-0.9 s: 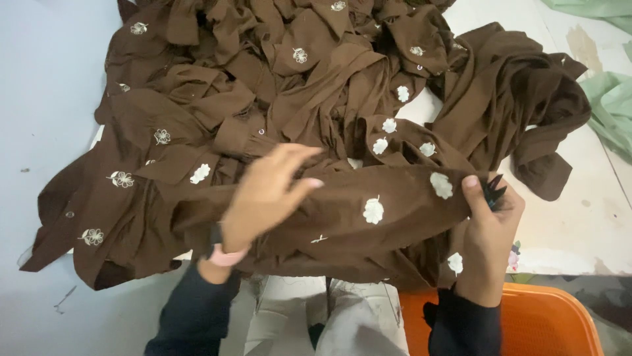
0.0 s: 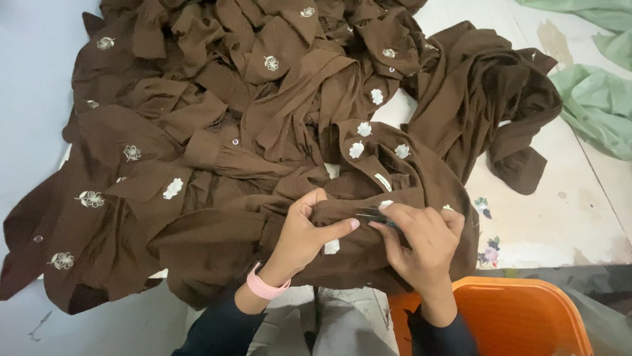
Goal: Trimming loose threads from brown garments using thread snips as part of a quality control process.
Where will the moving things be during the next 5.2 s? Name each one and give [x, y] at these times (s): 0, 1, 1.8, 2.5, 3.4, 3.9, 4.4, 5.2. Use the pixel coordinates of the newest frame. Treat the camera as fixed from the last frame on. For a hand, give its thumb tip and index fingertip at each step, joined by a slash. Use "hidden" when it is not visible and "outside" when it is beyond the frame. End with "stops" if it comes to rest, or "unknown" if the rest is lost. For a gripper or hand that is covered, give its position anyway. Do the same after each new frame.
black and teal thread snips: [380, 219] [412, 220] [348, 193] [310, 208] [314, 216] [348, 225] [381, 166] [334, 228]
brown shirt with white embroidered flowers: [365, 220] [351, 218] [345, 217] [327, 212] [339, 212] [338, 214] [341, 205] [346, 200]
left hand: [356, 222]/[330, 223] [316, 237]/[304, 225] [293, 222]/[271, 218] [286, 209]/[253, 213] [309, 220]/[278, 223] [282, 225]/[257, 221] [307, 220]/[314, 203] [321, 245]/[316, 179]
right hand: [376, 218]/[381, 206] [388, 212]/[389, 202] [316, 194]/[316, 161] [310, 213]/[311, 200] [323, 213]/[320, 208] [360, 230]/[351, 211] [357, 182]/[378, 149] [346, 222]/[340, 219]

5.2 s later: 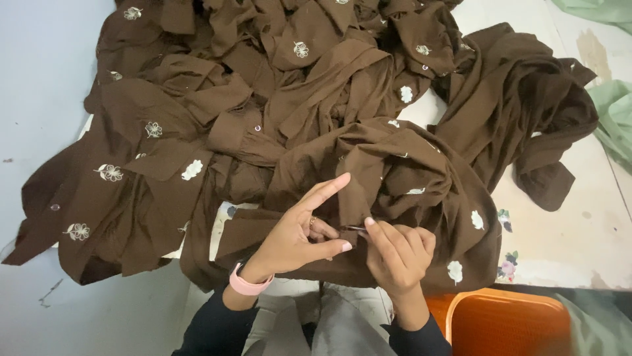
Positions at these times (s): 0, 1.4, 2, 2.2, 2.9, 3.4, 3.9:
black and teal thread snips: [361, 229] [392, 250] [368, 247] [368, 245] [377, 251] [408, 275] [401, 258]
left hand: [349, 245]/[350, 177] [350, 248]/[357, 184] [349, 243]/[344, 171] [351, 244]/[345, 170] [353, 247]/[347, 171] [340, 232]/[325, 163] [334, 222]/[334, 185]
right hand: [374, 223]/[369, 221] [360, 242]/[360, 238] [358, 245]/[375, 248] [360, 242]/[377, 248] [364, 246]/[376, 245] [376, 255]/[375, 257] [385, 236]/[387, 231]

